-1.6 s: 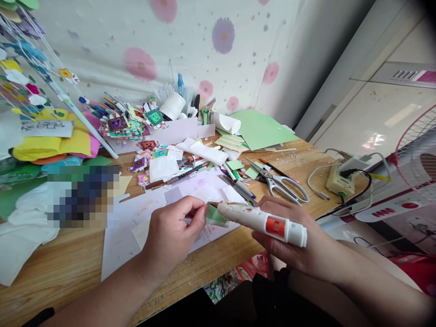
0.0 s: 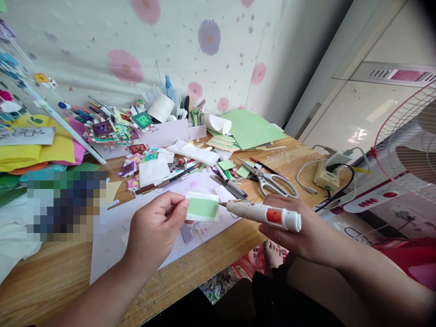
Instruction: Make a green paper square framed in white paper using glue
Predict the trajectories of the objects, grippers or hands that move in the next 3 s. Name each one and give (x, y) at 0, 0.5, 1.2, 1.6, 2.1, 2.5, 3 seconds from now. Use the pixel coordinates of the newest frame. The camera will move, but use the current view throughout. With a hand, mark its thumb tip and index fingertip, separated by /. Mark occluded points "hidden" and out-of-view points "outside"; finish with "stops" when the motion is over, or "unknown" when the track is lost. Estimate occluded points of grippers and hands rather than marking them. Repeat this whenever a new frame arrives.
white hot glue gun: (266, 214) (299, 152) (294, 161) stops
green paper piece with white paper border: (202, 207) (208, 215) (225, 250) (224, 253) (226, 251) (225, 249) (221, 240)
left hand: (188, 200)/(189, 208) (195, 203)/(195, 212) (211, 226)/(205, 240) (212, 227)/(206, 242) (215, 226)/(210, 239) (214, 223)/(209, 238) (212, 216)/(207, 232)
right hand: (264, 225)/(274, 231) (287, 159)/(287, 158) (219, 217)/(222, 219) (213, 227)/(220, 225) (210, 230)/(219, 226) (212, 228)/(216, 227) (213, 225)/(221, 233)

